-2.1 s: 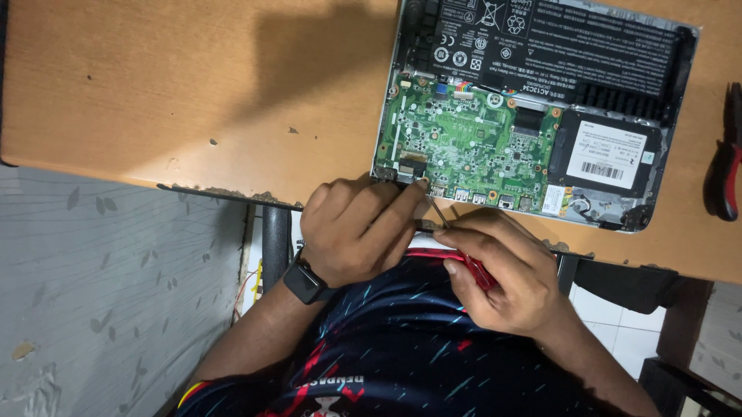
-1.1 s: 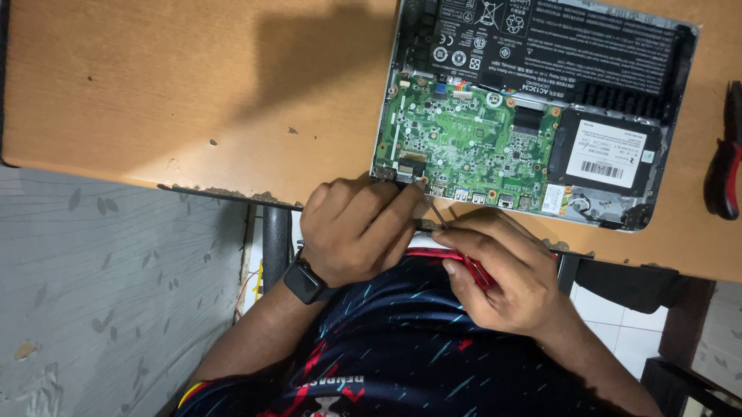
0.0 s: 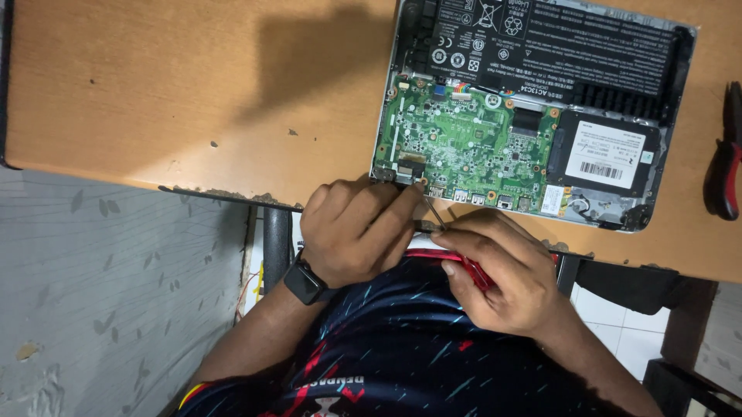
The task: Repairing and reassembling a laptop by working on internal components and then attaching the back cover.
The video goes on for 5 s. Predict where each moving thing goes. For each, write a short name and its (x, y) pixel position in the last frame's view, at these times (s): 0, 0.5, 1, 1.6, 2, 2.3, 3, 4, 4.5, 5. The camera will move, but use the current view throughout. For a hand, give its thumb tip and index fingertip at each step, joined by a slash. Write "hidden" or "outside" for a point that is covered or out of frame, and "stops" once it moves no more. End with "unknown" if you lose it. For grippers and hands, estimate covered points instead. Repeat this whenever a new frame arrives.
small red-handled screwdriver: (466, 259) (465, 260) (463, 260) (456, 260) (458, 258) (462, 252) (466, 247) (473, 195) (460, 191) (560, 194)
right hand: (445, 264)/(437, 237) (445, 266)/(436, 238) (442, 263)/(434, 238) (438, 255)/(429, 237) (441, 252)/(433, 237) (449, 255)/(444, 234) (446, 259)/(447, 225) (476, 201)/(478, 188) (468, 197)/(467, 183) (475, 175)/(472, 198)

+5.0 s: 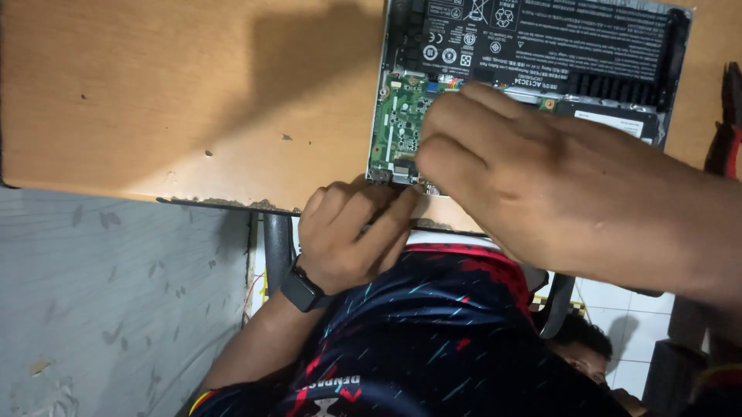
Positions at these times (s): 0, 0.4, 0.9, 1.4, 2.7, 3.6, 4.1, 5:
small red-handled screwdriver: (560, 183) (624, 181) (690, 180) outside outside outside outside outside
left hand: (410, 216)/(415, 192) (396, 209)/(390, 192) (398, 216)/(413, 196) (420, 205)/(438, 176) (424, 202)/(410, 103) (403, 148)/(414, 27) (385, 96)/outside (403, 45)/outside
right hand: (473, 169)/(471, 192) (456, 189)/(423, 170) (731, 190)/(692, 189) outside outside outside outside outside

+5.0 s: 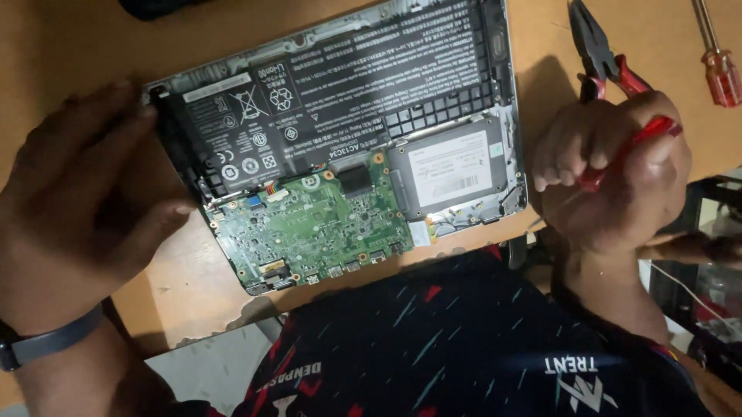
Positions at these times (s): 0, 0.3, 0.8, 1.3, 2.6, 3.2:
small red-handled screwdriver: (605, 171) (576, 226) (470, 252) (462, 249) (425, 217) (428, 222)
left hand: (187, 201)/(141, 113) (190, 201)/(148, 117) (185, 202)/(147, 114) (184, 203)/(148, 112) (152, 205)/(135, 124) (101, 198)/(119, 162)
right hand: (654, 143)/(599, 171) (560, 232)/(535, 217) (442, 254)/(436, 218) (440, 250)/(435, 218) (444, 214)/(390, 173) (459, 241)/(379, 174)

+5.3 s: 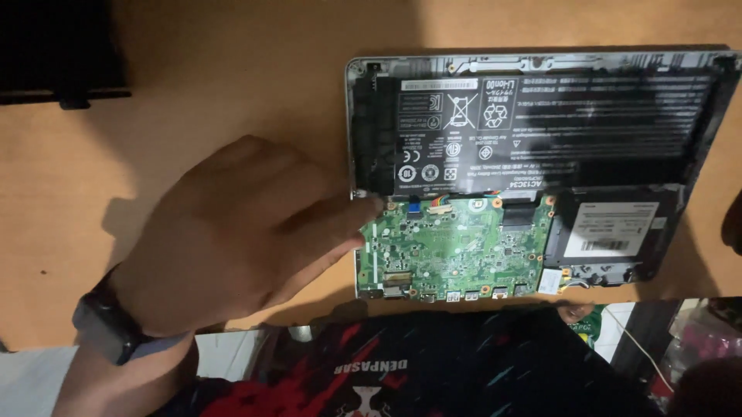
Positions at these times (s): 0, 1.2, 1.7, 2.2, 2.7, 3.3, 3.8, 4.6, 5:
small red-handled screwdriver: hidden outside outside outside outside outside outside outside (705, 287)
black laptop back cover: outside outside outside outside outside outside outside (537, 198) (524, 198)
left hand: (363, 233)/(361, 208) (333, 204)/(334, 176) (317, 184)/(318, 159) (364, 170)/(371, 132) (339, 132)/(350, 91) (343, 135)/(358, 86) outside (407, 395)/(381, 343) (398, 349)/(396, 319)

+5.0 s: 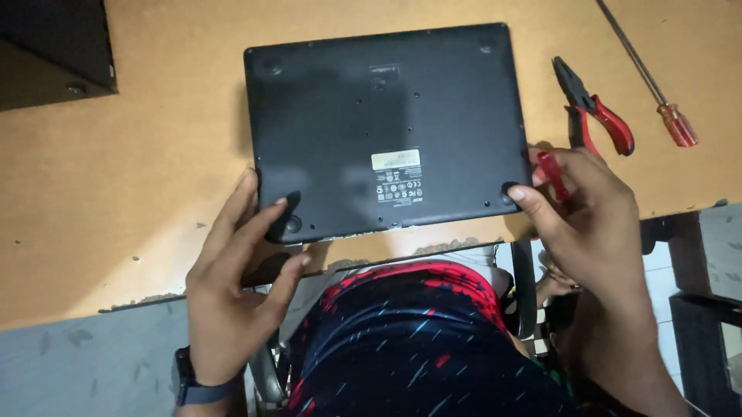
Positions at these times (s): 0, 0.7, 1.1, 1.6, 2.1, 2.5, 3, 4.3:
small red-handled screwdriver: (552, 176) (555, 182) (553, 182) (559, 201) (557, 198) (565, 195) (554, 179) (633, 207)
black laptop back cover: (386, 131) (389, 135) (388, 135) (389, 135) (388, 134) (389, 137) (389, 140) (408, 152)
left hand: (299, 256)/(282, 206) (304, 253)/(287, 213) (306, 249)/(290, 213) (305, 248)/(290, 214) (308, 245)/(295, 225) (305, 245)/(288, 218) (292, 247)/(270, 216) (271, 250)/(263, 230)
right hand: (516, 189)/(538, 186) (520, 193)/(542, 189) (515, 194)/(536, 180) (521, 205)/(538, 189) (519, 203)/(535, 188) (522, 205)/(536, 182) (520, 199)/(528, 183) (583, 207)/(601, 159)

